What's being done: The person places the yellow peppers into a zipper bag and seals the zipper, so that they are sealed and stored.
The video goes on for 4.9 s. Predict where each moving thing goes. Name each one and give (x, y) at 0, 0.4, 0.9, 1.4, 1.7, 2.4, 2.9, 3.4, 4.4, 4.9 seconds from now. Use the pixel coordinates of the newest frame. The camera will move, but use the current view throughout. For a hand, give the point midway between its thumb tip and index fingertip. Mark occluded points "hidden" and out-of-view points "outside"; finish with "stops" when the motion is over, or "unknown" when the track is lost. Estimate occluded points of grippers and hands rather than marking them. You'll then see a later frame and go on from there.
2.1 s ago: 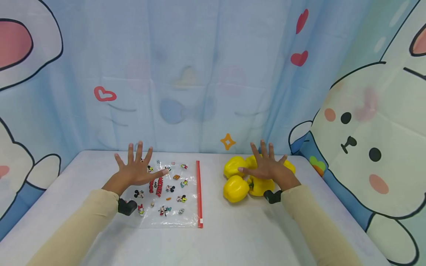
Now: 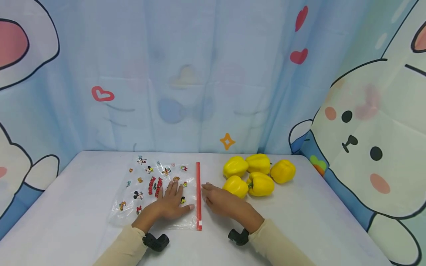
clear cartoon-print zipper bag with red zip: (160, 192) (160, 191) (160, 190) (159, 190) (158, 190) (159, 190) (160, 187) stops

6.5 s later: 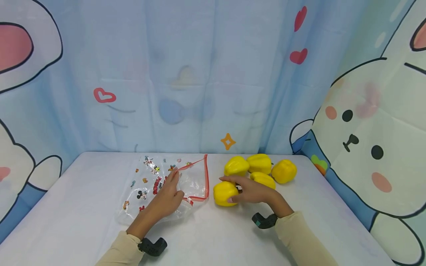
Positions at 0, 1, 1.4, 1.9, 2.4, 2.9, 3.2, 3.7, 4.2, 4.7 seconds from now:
clear cartoon-print zipper bag with red zip: (164, 188) (170, 189) (176, 188) (178, 187) (180, 189) (180, 189) (179, 188) (177, 188) stops
yellow bell pepper: (226, 194) (214, 187) (210, 191) (210, 192) (206, 196) (202, 198) (199, 196) (197, 195) (194, 192) (194, 192)
left hand: (194, 179) (202, 181) (207, 183) (208, 184) (209, 184) (209, 183) (207, 181) (200, 176) (196, 174) (197, 175)
right hand: (235, 187) (228, 181) (223, 184) (222, 185) (219, 189) (216, 192) (213, 188) (223, 179) (237, 171) (255, 166)

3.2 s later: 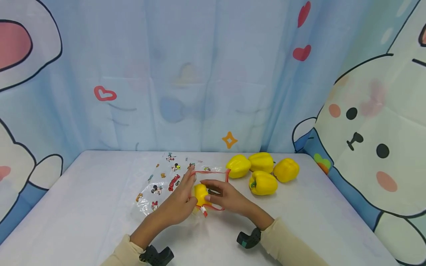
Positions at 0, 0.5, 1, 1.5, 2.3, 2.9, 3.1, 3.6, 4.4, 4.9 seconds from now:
yellow bell pepper: (264, 183) (264, 183) (264, 183) (264, 183) (264, 183) (263, 184) (264, 184) (261, 182) (249, 176) (240, 176)
left hand: (209, 180) (202, 175) (197, 173) (198, 174) (199, 175) stops
right hand: (215, 187) (224, 179) (239, 171) (257, 165) (276, 165) (275, 174) (275, 175) (272, 174) (263, 168) (253, 169)

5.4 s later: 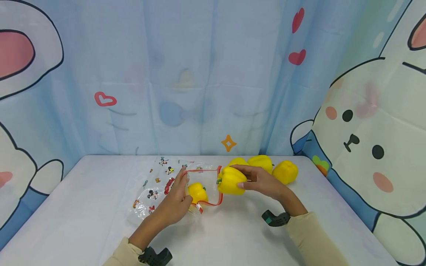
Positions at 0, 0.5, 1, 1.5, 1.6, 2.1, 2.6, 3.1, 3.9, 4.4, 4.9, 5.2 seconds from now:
yellow bell pepper: (196, 194) (196, 194) (196, 194) (193, 195) (192, 194) (189, 193) (184, 195) (182, 194) stops
yellow bell pepper: (232, 181) (223, 190) (219, 192) (211, 192) (210, 190) (205, 185) (197, 182) (196, 183) (196, 181) (196, 183) stops
left hand: (202, 179) (203, 180) (204, 182) (204, 181) (204, 181) (202, 178) (196, 173) (193, 172) stops
right hand: (245, 174) (236, 182) (231, 184) (223, 183) (223, 181) (217, 178) (211, 175) (210, 178) (217, 167) (224, 166) (239, 160) (242, 160)

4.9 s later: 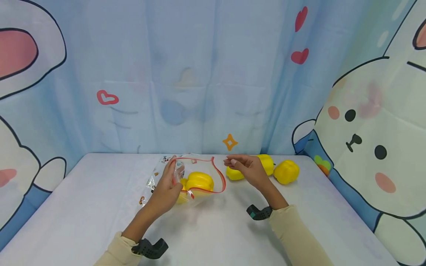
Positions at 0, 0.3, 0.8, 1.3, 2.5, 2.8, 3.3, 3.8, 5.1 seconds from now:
yellow bell pepper: (235, 172) (235, 172) (236, 170) (235, 170) (233, 171) (231, 170) (230, 166) (227, 160) (205, 175)
right hand: (240, 159) (243, 160) (253, 158) (252, 162) (248, 164) (248, 163) (247, 159) (247, 153) (230, 164)

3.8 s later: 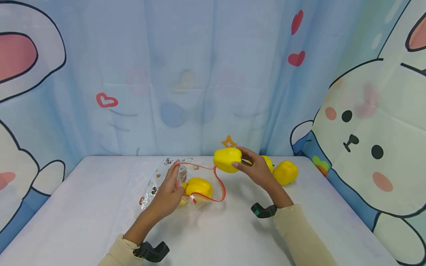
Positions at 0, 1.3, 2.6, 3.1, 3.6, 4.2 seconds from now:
clear cartoon-print zipper bag with red zip: (181, 185) (180, 185) (178, 185) (177, 184) (173, 184) (171, 185)
yellow bell pepper: (228, 160) (209, 173) (201, 180) (198, 179) (194, 179) (190, 179)
right hand: (246, 154) (230, 165) (221, 173) (216, 174) (211, 176) (209, 177)

